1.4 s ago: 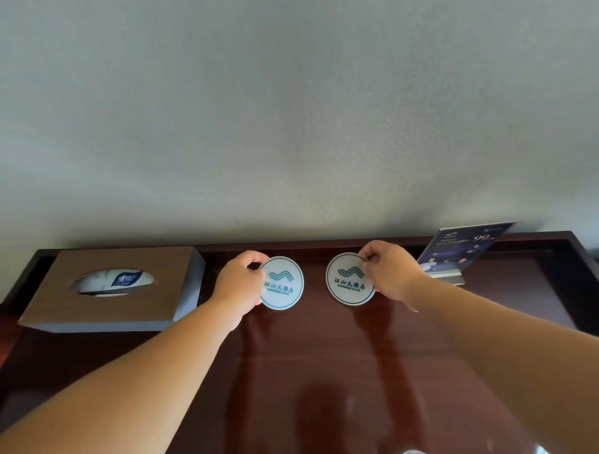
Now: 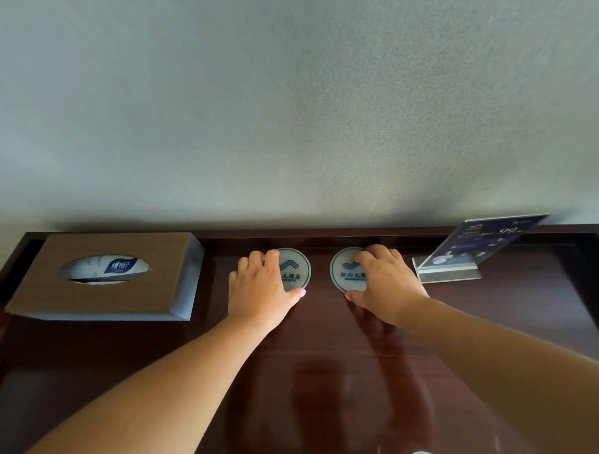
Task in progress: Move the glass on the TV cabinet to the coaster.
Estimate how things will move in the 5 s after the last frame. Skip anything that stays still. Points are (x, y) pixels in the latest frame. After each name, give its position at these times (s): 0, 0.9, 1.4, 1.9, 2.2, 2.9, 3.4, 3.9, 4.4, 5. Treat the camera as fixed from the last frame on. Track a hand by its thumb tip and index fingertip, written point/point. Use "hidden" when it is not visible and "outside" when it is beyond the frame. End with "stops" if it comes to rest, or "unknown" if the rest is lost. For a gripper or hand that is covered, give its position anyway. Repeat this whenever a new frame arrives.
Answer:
clear drinking glass: hidden outside outside outside outside outside outside outside outside (264, 386)
clear drinking glass: hidden hidden outside outside outside outside outside outside outside (488, 337)
left hand: (304, 284)/(276, 250) (312, 293)/(292, 252) (381, 332)/(361, 285) outside/(461, 446) outside outside outside outside outside (334, 426)/(262, 350)
right hand: (343, 289)/(352, 252) (370, 304)/(384, 255) (540, 376)/(554, 300) outside outside outside outside outside outside (460, 389)/(481, 299)

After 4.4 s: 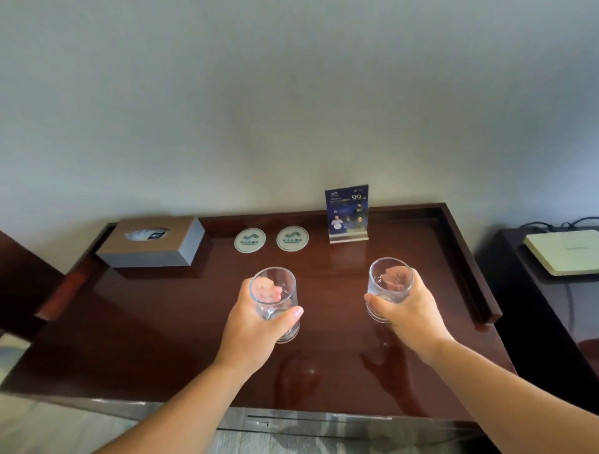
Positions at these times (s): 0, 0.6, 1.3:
clear drinking glass: (277, 302) (202, 229) (235, 222)
clear drinking glass: (388, 289) (290, 211) (288, 216)
left hand: (299, 311)/(277, 284) (219, 229)/(201, 213) (244, 227)/(233, 211)
right hand: (365, 297)/(384, 272) (267, 220)/(287, 197) (269, 222)/(288, 203)

